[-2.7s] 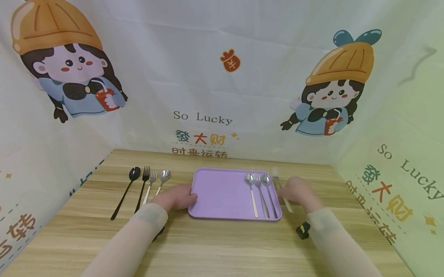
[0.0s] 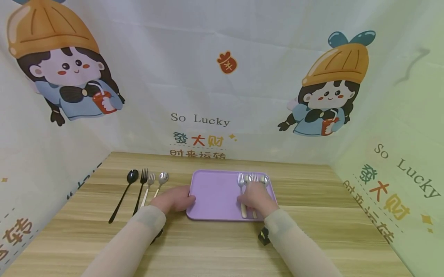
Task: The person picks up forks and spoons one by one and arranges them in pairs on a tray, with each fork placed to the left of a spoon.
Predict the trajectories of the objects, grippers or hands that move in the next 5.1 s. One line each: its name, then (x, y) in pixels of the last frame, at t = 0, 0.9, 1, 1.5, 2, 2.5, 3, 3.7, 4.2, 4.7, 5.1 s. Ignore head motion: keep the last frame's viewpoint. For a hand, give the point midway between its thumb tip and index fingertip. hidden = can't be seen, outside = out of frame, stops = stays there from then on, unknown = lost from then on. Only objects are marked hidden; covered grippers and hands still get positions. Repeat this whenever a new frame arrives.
left hand: (192, 190) (191, 191) (191, 190) (192, 190) (192, 189) (191, 188) (188, 192) (139, 175) (126, 192) stops
right hand: (236, 196) (251, 184) (255, 183) (267, 186) (266, 192) stops

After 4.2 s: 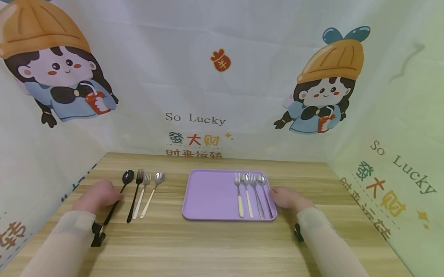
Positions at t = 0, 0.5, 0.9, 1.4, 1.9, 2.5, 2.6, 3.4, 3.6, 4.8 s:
black spoon: (119, 197) (116, 196) (114, 198) (116, 198) (118, 189) (145, 178) (152, 178) (190, 187) (197, 189) (224, 194)
left hand: (121, 193) (118, 193) (119, 195) (118, 196) (119, 189) (146, 180) (153, 179) (187, 186) (194, 189) (216, 190)

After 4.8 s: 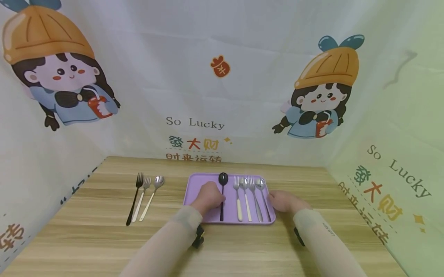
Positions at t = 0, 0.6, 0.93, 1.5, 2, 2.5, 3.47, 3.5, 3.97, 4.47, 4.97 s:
black fork: (135, 199) (135, 199) (135, 199) (135, 199) (135, 199) (135, 199) (127, 201) (127, 200) (124, 200) (126, 193) (141, 185)
left hand: (215, 194) (220, 196) (221, 196) (189, 180) (159, 177) (135, 188) (131, 195) (131, 195) (128, 194) (130, 190) (144, 183)

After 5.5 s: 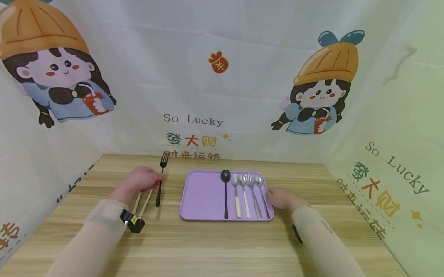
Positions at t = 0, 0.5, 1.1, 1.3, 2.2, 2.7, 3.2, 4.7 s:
black fork: (161, 179) (182, 183) (197, 189) (201, 190) (211, 193) (214, 193) stops
left hand: (163, 178) (181, 180) (195, 186) (198, 187) (206, 191) (208, 192) (211, 192) (169, 177)

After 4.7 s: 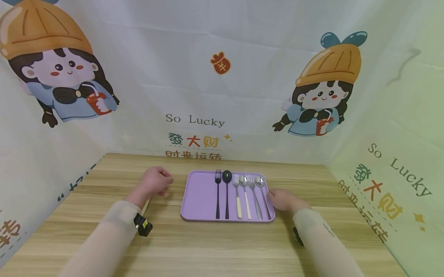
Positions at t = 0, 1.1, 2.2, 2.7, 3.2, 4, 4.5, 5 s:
spoon with cream handle: (148, 200) (148, 200) (152, 196) (153, 196) (153, 196) (179, 183) (195, 186) (202, 192)
left hand: (170, 177) (152, 190) (154, 189) (155, 188) (155, 188) (177, 180) (193, 183) (197, 188)

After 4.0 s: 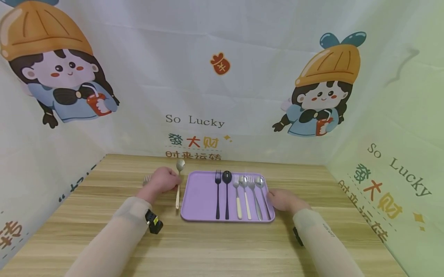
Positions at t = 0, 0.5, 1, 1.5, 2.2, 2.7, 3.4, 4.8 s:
spoon with cream handle: (179, 184) (195, 187) (202, 192) (202, 194) (208, 195) stops
fork with slim white handle: (146, 182) (146, 182) (146, 182) (146, 182) (146, 182) (146, 182) (146, 182) (136, 197)
left hand: (177, 180) (193, 183) (197, 188) (197, 189) (203, 191) (198, 185) (156, 178) (141, 191)

